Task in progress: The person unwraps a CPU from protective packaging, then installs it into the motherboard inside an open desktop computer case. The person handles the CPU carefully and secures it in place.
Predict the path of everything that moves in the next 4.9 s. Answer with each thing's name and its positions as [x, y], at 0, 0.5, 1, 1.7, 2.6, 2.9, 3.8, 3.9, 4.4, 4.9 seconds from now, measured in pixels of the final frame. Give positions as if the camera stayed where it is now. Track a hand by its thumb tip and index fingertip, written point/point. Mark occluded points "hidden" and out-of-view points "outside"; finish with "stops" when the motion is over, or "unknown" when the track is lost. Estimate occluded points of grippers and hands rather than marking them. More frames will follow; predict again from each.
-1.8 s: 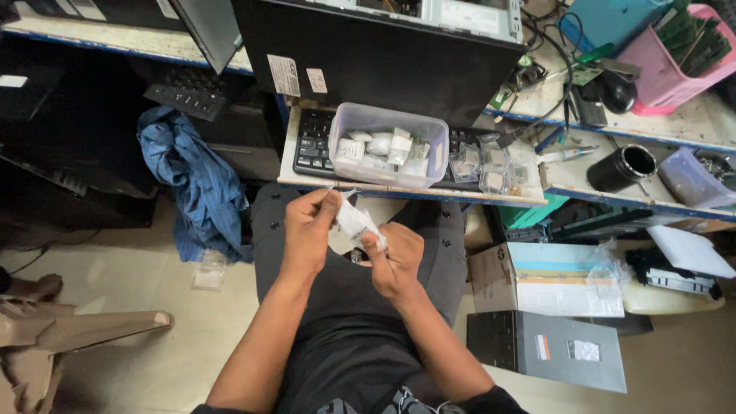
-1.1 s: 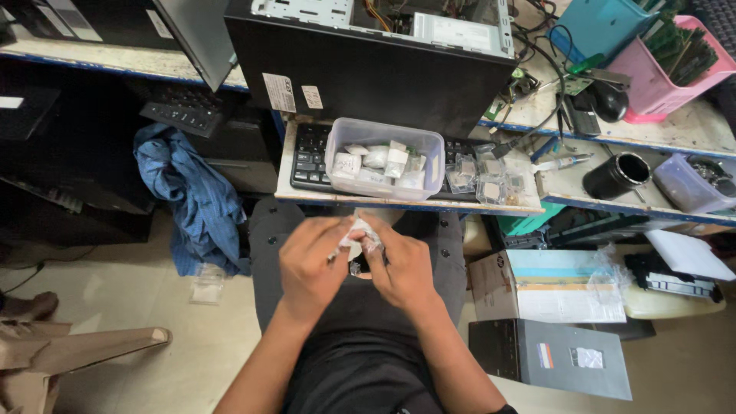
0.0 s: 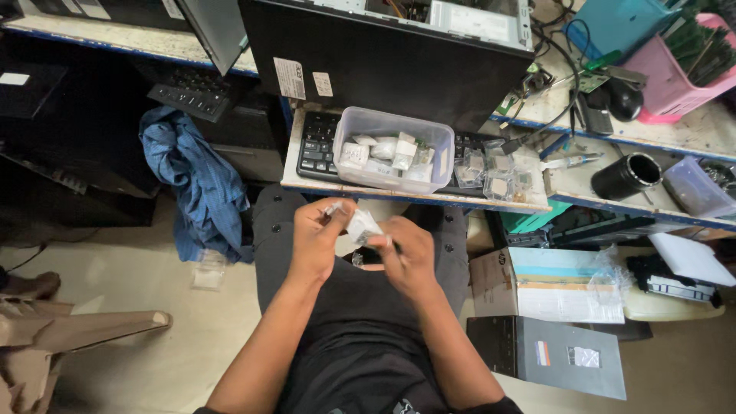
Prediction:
white plastic wrapping: [362, 225] [376, 230] [394, 237] [376, 232] [411, 140] [414, 144] [395, 199] [392, 198] [377, 203] [410, 209]
left hand: [350, 206]/[360, 211] [384, 233]/[375, 210] [383, 229]/[391, 221] [359, 227]/[361, 215] [398, 157]/[399, 144] [400, 157]/[398, 154] [393, 211]/[387, 187] [388, 203]/[386, 190] [362, 186]/[371, 196] [398, 218]/[396, 220]
right hand: [371, 234]/[374, 232] [402, 224]/[399, 216] [417, 228]/[412, 229] [414, 230]/[388, 205] [408, 148]/[422, 116] [402, 165]/[414, 124] [393, 211]/[400, 181] [390, 211]/[396, 190] [400, 203]/[391, 190] [440, 184]/[427, 172]

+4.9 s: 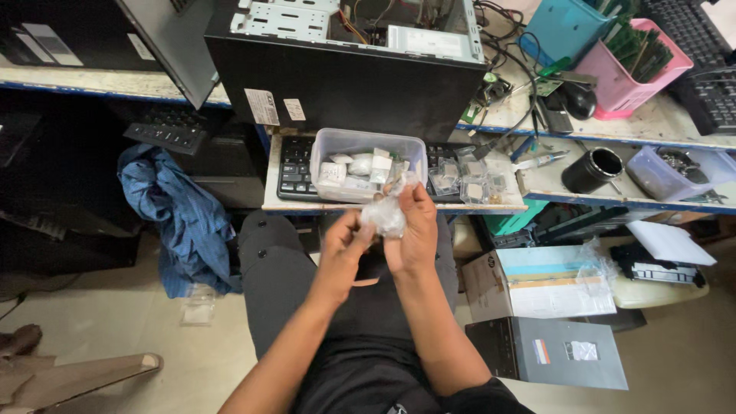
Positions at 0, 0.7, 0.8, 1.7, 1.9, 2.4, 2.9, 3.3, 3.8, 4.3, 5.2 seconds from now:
white plastic wrapping: [385, 214] [363, 226] [365, 234] [358, 237] [374, 254] [384, 263] [370, 257] [368, 261] [398, 235] [391, 229] [385, 228]
left hand: [375, 224]/[374, 226] [362, 208]/[357, 179] [360, 210]/[359, 184] [367, 242]/[359, 210] [366, 243]/[362, 219] [363, 262]/[348, 257] [340, 227]/[347, 238] [338, 225]/[336, 228] [368, 224]/[356, 227] [378, 227]/[383, 214] [365, 228]/[359, 223]
right hand: [410, 187]/[398, 178] [366, 211]/[362, 209] [359, 223]/[360, 222] [371, 217]/[370, 228] [370, 226]/[373, 239] [375, 235]/[383, 243] [367, 248]/[369, 247] [371, 251]/[373, 256] [409, 220]/[403, 217] [399, 225]/[400, 214] [383, 229]/[392, 217]

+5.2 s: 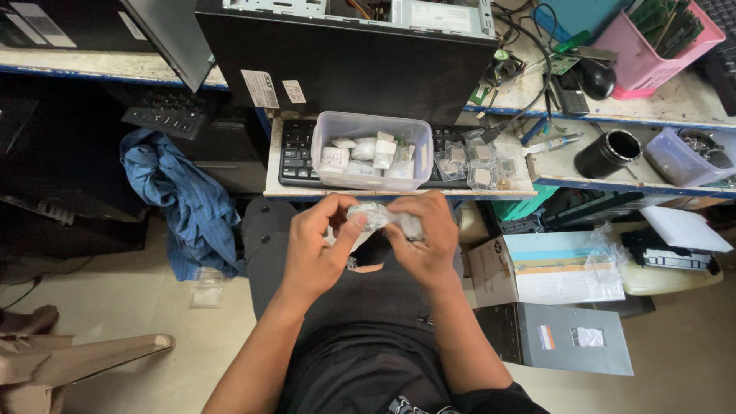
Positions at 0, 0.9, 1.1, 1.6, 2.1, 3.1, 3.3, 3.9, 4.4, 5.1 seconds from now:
white plastic wrapping: [384, 220] [337, 234] [350, 230] [356, 248] [348, 207] [373, 198] [375, 195] [377, 193] [369, 188] [370, 245]
left hand: [362, 220]/[356, 214] [330, 206]/[335, 211] [340, 217]/[339, 220] [361, 234]/[351, 224] [345, 243]/[345, 235] [361, 228]/[360, 213] [364, 219]/[356, 209] [356, 219]/[358, 205] [356, 220]/[352, 210] [351, 231]/[366, 213]
right hand: [382, 220]/[392, 208] [333, 248]/[335, 254] [355, 232]/[352, 229] [367, 240]/[378, 218] [378, 224]/[375, 217] [376, 215]/[373, 216] [374, 214]/[373, 214] [375, 212]/[372, 210] [368, 231]/[370, 214] [382, 219]/[375, 208]

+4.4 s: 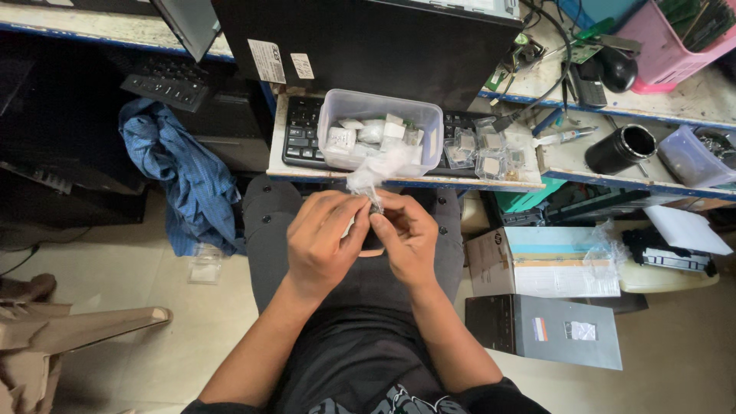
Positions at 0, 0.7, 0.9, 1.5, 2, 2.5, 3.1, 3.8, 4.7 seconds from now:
white plastic wrapping: [378, 174] [377, 233] [378, 232] [378, 218] [380, 221] [394, 230] [388, 239] [379, 234] [372, 238]
left hand: [364, 206]/[361, 195] [358, 217]/[375, 199] [366, 222]/[375, 205] [367, 203]/[363, 196] [362, 216]/[362, 210] [376, 215]/[378, 194] [377, 200]/[374, 195] [380, 216]/[372, 217] [316, 179]/[310, 191]
right hand: [374, 218]/[377, 200] [390, 206]/[383, 195] [386, 205]/[381, 193] [377, 218]/[374, 191] [376, 206]/[374, 205] [398, 203]/[391, 195] [390, 209]/[381, 201] [394, 196]/[389, 187] [372, 220]/[372, 205]

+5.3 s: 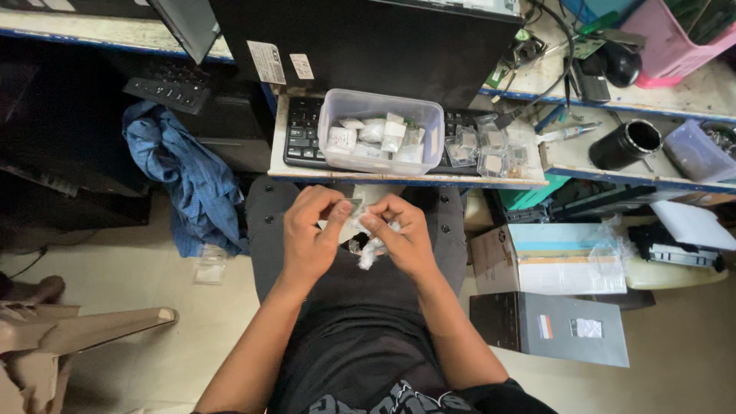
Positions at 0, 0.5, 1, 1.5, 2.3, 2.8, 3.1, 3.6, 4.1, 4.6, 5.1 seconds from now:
white plastic wrapping: [371, 246] [427, 226] hidden hidden hidden hidden hidden hidden hidden hidden hidden
green-edged CPU with silver lid: [352, 210] [283, 186] [372, 205] [383, 221] [391, 225] [408, 225] [415, 185] [422, 132] outside outside outside
left hand: [351, 203]/[343, 205] [271, 179]/[273, 185] [354, 205]/[354, 204] [368, 228]/[359, 228] [374, 236]/[375, 232] [408, 240]/[407, 235] [401, 181]/[412, 177] [426, 146]/[428, 101] outside outside outside
right hand: [365, 217]/[366, 216] [417, 220]/[415, 207] [416, 228]/[409, 191] [405, 239]/[399, 207] [417, 225]/[397, 206] [435, 237]/[389, 202] [451, 192]/[395, 173] [454, 129]/[404, 143] outside outside outside

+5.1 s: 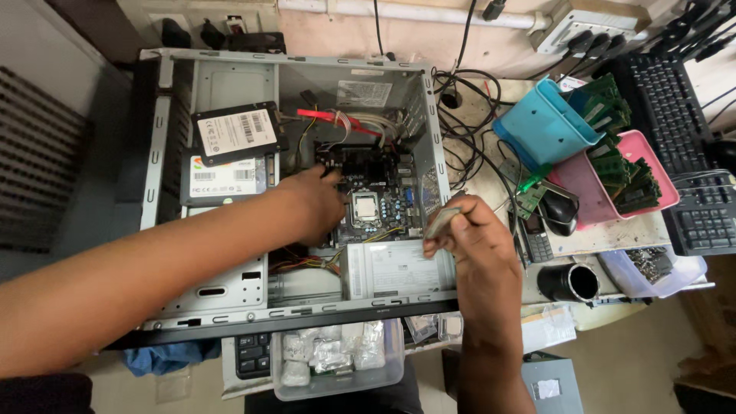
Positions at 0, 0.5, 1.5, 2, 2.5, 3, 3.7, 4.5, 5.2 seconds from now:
green-edged CPU with silver lid: [443, 221] [442, 227] [453, 241] [435, 251] [433, 246] [439, 252] [438, 257] [515, 328] [521, 360]
silver-grey CPU with smudged lid: [365, 207] [365, 207] [365, 207] [365, 207] [365, 207] [360, 211] [360, 211] [391, 190] [468, 254]
left hand: [314, 235]/[328, 213] [317, 233]/[322, 218] [344, 234]/[347, 236] [338, 255]/[350, 252] [344, 224]/[340, 213] [349, 234]/[352, 223] [353, 226]/[362, 210] [386, 243]/[383, 230] [480, 295]/[486, 281]
right hand: [460, 217]/[443, 217] [459, 224]/[439, 225] [474, 240]/[455, 234] [456, 249]/[441, 241] [454, 243]/[437, 235] [457, 251]/[443, 241] [455, 254]/[443, 245] [535, 339]/[526, 323] [521, 371]/[529, 346]

